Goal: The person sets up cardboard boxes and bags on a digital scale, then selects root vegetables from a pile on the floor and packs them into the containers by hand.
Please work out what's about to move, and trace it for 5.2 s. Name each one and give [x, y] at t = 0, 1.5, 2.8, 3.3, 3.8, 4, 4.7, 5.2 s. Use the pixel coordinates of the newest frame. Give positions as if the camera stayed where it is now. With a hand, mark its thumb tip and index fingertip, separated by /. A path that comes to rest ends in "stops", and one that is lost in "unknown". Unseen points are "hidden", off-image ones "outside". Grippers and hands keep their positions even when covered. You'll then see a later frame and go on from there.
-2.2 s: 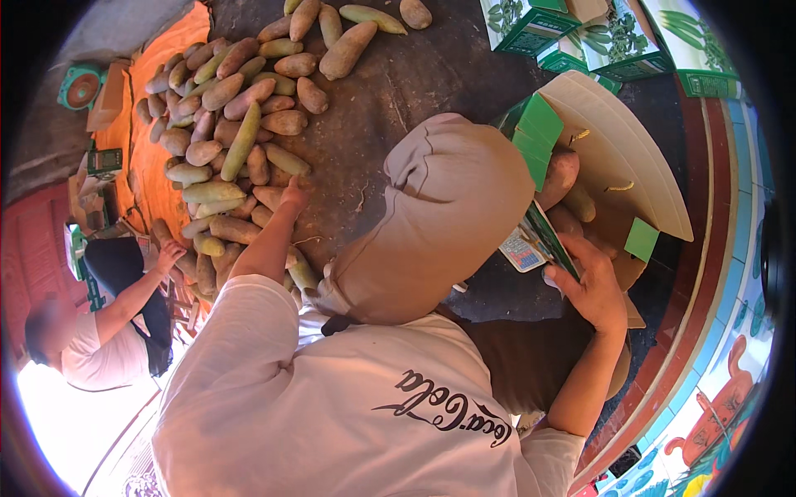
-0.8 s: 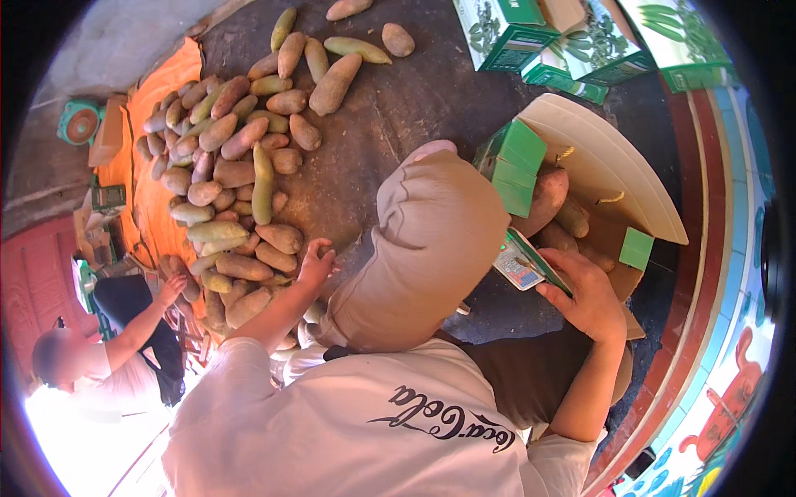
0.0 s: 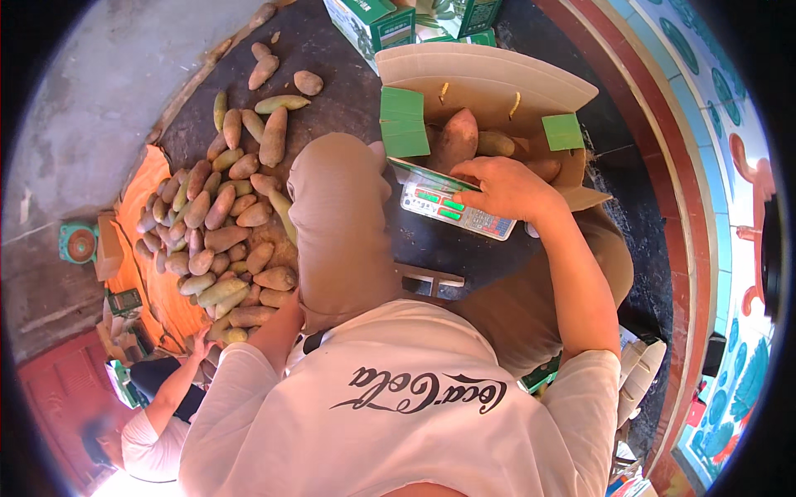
left hand: [322, 272]/[320, 268] [394, 91]/[394, 72] [307, 230]/[305, 223] [313, 235]/[310, 226] [320, 239]/[316, 230] [324, 237]/[319, 228] [338, 228]/[332, 219] [340, 239]/[338, 226]
right hand: [463, 200]/[461, 179] [544, 109]/[550, 110] unknown

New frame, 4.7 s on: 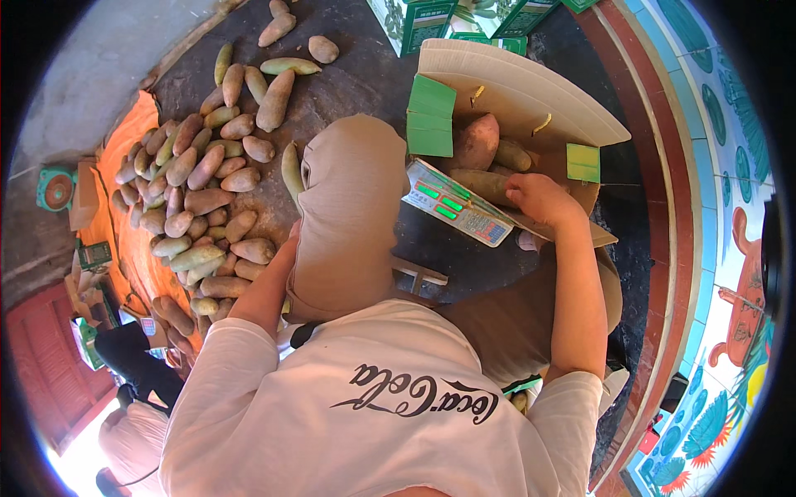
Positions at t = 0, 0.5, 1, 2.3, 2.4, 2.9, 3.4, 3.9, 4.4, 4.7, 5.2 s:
long curved green radish: [292, 171] [291, 178] [282, 180] [287, 208] [287, 208] [300, 184] [306, 184] [308, 185] [248, 207] [249, 201] [249, 201]
long yellow-brown radish: [485, 185] [485, 185] [488, 187] [506, 187] stops
left hand: [328, 205]/[323, 194] [327, 216]/[327, 201] [287, 242]/[292, 228] [273, 177]/[266, 160] [286, 175]/[277, 156] [311, 214]/[297, 204] [320, 216]/[297, 205] [326, 217]/[308, 216] [239, 215]/[229, 215] [232, 200]/[219, 191] [230, 131]/[230, 117]
right hand: [513, 193]/[512, 192] [517, 187]/[518, 178] [520, 187]/[521, 173] [538, 155]/[541, 145] [539, 159]/[542, 150] [543, 172]/[543, 161] [540, 176]/[537, 165] [535, 174]/[531, 162] [535, 169]/[533, 154] [561, 155]/[560, 142] [621, 280]/[619, 275]

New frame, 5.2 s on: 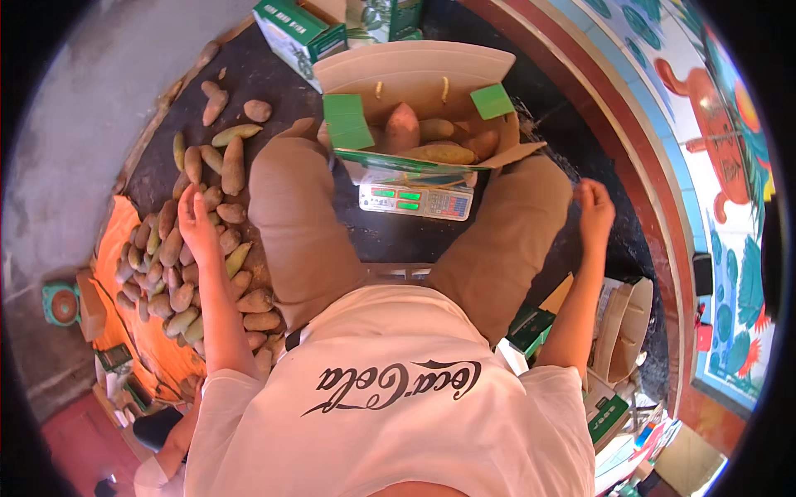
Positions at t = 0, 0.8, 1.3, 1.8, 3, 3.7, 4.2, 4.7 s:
green cardboard box with open flaps and yellow handles: [420, 122] [420, 122] [420, 122] [420, 122] [420, 122] [420, 122] [413, 105] [418, 113]
green cardboard box of root vegetables: [532, 335] [550, 364] [548, 365] [534, 377] [524, 395] [568, 383] stops
left hand: [198, 198]/[194, 188] [258, 115]/[247, 92] unknown
right hand: [582, 186]/[579, 184] [511, 301]/[516, 301] [513, 309]/[516, 306] [489, 343]/[493, 337] [453, 414]/[453, 414] [543, 250]/[542, 249] [486, 58]/[487, 43] [465, 72]/[469, 71]

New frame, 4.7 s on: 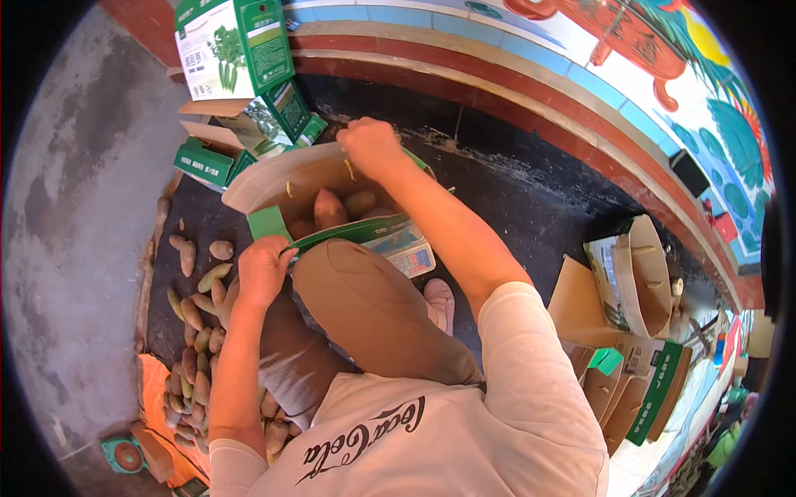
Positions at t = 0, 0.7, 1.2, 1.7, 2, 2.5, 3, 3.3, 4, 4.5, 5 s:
green cardboard box with open flaps and yellow handles: [333, 205] [538, 266] [557, 307] stops
brown paper bag with printed sides: [632, 276] [632, 276] [632, 276] [637, 281] [636, 282] [657, 263] [497, 100] [339, 135] [332, 211] stops
long yellow-brown radish: hidden [503, 291] [523, 323] [523, 323] hidden hidden hidden hidden hidden hidden hidden
left hand: [295, 253]/[286, 253] [477, 263]/[478, 259] [421, 202]/[427, 193] [229, 240]/[225, 228] [229, 244]/[223, 232] [239, 249]/[230, 237] [233, 270]/[221, 258] [230, 274]/[218, 263] [226, 276]/[216, 264] [228, 271]/[221, 262] [232, 268]/[228, 261]
right hand: [350, 147]/[353, 143] [592, 267]/[598, 271] [613, 297]/[616, 306] [615, 296]/[620, 292] [626, 294]/[629, 293] [653, 284]/[656, 278] [584, 177]/[582, 163] [400, 170]/[397, 160] [363, 234]/[364, 230] [578, 226]/[578, 206] [589, 234]/[598, 234]

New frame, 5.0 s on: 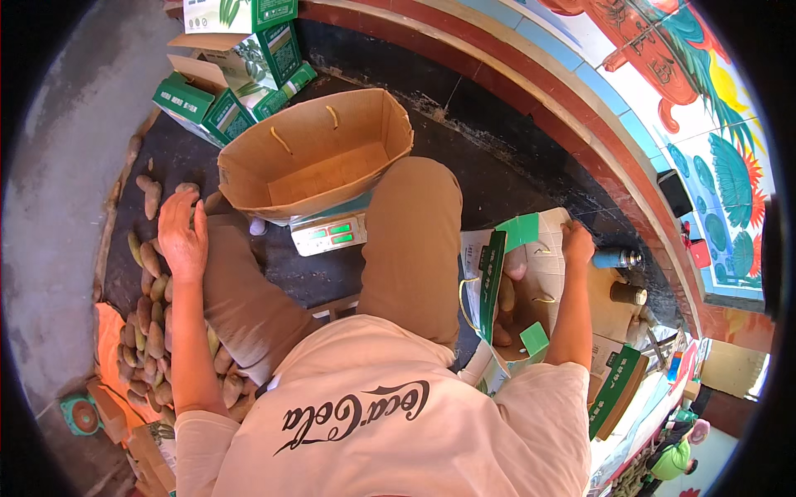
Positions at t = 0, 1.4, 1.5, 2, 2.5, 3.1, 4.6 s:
green cardboard box with open flaps and yellow handles: [520, 288] [550, 334] [550, 334] [550, 334] hidden hidden hidden
brown paper bag with printed sides: [316, 157] [316, 157] [316, 157] [316, 157] [331, 154] [334, 159] [337, 163]
left hand: [199, 204]/[196, 196] [205, 188]/[198, 184] [204, 193]/[197, 189] [205, 197]/[197, 196] [222, 202]/[212, 198] [222, 198]/[213, 195] [289, 367]/[282, 367]
right hand: [566, 226]/[574, 228] [624, 222]/[631, 214] [605, 183]/[610, 175] [363, 147]/[358, 136] [344, 211]/[344, 198] [360, 200]/[357, 196] [348, 224]/[340, 213]

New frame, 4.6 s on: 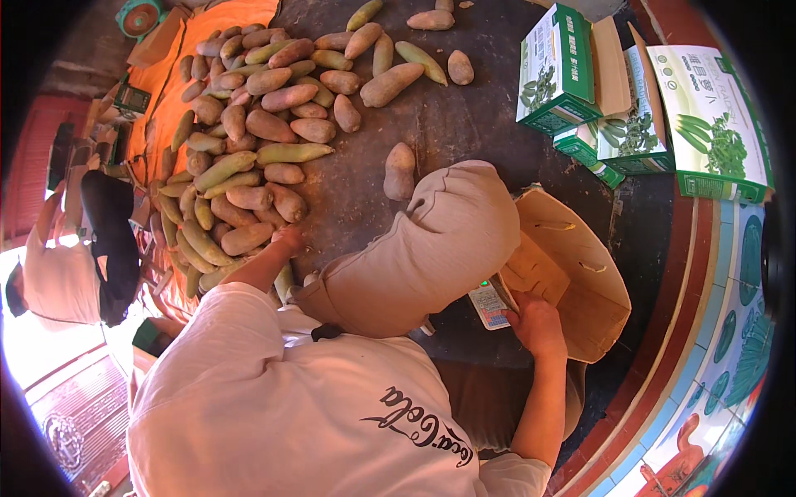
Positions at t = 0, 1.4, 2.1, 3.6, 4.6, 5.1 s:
short green radish: hidden [328, 220] [315, 218] [551, 263] [530, 273] [530, 273]
slender green radish: hidden [377, 200] [377, 200] [377, 200] [377, 200] [376, 221]
left hand: [308, 245]/[304, 234] [380, 241]/[378, 222] [356, 227]/[352, 222] [571, 239]/[565, 254] [431, 129]/[430, 132] [389, 213]/[384, 193]
right hand: [509, 313]/[515, 297] [504, 317]/[509, 298] [498, 311]/[505, 296] [492, 281]/[500, 279] [498, 292]/[508, 287] [502, 302]/[511, 295]

